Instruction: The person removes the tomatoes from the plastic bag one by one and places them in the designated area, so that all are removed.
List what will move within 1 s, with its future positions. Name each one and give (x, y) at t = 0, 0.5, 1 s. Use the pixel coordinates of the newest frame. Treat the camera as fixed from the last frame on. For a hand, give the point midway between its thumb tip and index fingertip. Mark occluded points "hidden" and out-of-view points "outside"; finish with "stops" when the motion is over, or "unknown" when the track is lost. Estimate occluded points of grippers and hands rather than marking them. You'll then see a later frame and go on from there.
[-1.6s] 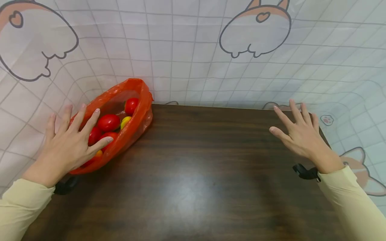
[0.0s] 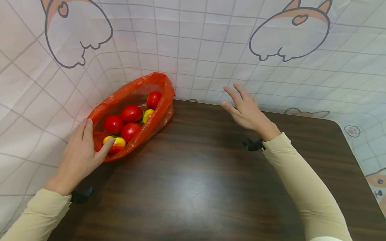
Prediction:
left hand: (105, 129) (102, 131) (96, 136)
right hand: (222, 96) (202, 91) (184, 90)

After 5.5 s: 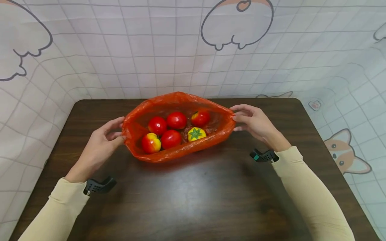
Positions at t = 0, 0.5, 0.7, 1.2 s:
red plastic bag: (177, 128) (186, 132) (188, 134) (190, 143)
yellow-topped tomato with green calyx: (197, 135) (205, 141) (207, 144) (210, 154)
red tomato with a yellow patch: (200, 118) (209, 124) (212, 127) (215, 136)
left hand: (129, 126) (135, 127) (136, 129) (137, 137)
right hand: (229, 113) (241, 121) (243, 126) (249, 132)

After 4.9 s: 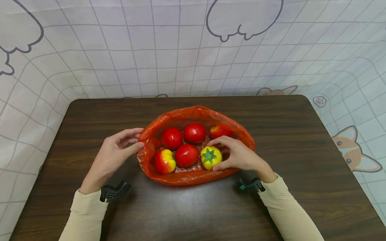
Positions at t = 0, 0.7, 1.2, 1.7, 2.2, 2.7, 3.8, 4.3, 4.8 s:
yellow-topped tomato with green calyx: (211, 158) (210, 154) (213, 148) (226, 136) (242, 126) (256, 118) (258, 123) (257, 126) (255, 128)
right hand: (210, 156) (209, 152) (213, 146) (226, 134) (242, 125) (255, 118) (257, 122) (255, 124) (254, 126)

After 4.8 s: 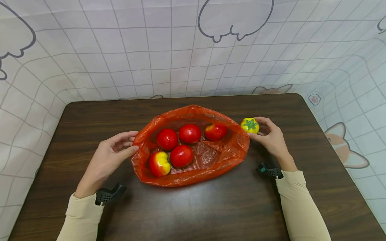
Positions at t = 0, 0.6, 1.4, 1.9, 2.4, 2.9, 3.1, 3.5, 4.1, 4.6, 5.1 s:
right hand: (249, 125) (250, 125) (260, 117) (245, 115) (218, 128) (210, 130) (212, 127) (214, 124) (214, 126) stops

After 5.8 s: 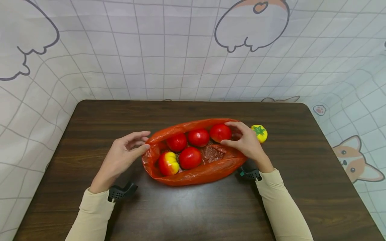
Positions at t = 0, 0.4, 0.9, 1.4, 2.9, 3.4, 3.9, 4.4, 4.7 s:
red tomato with a yellow patch: (221, 133) (222, 130) (229, 125) (243, 122) (282, 128) (283, 131) (283, 133) (282, 135) (281, 137)
right hand: (222, 132) (224, 129) (231, 124) (244, 121) (279, 127) (280, 130) (280, 132) (278, 135) (277, 135)

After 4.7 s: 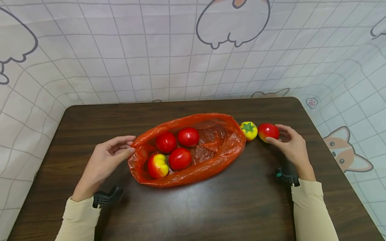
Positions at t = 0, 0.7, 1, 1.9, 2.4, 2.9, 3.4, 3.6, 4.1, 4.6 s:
right hand: (268, 131) (272, 129) (272, 127) (248, 114) (225, 113) (204, 119) (195, 127) (192, 130) (187, 134) (188, 133)

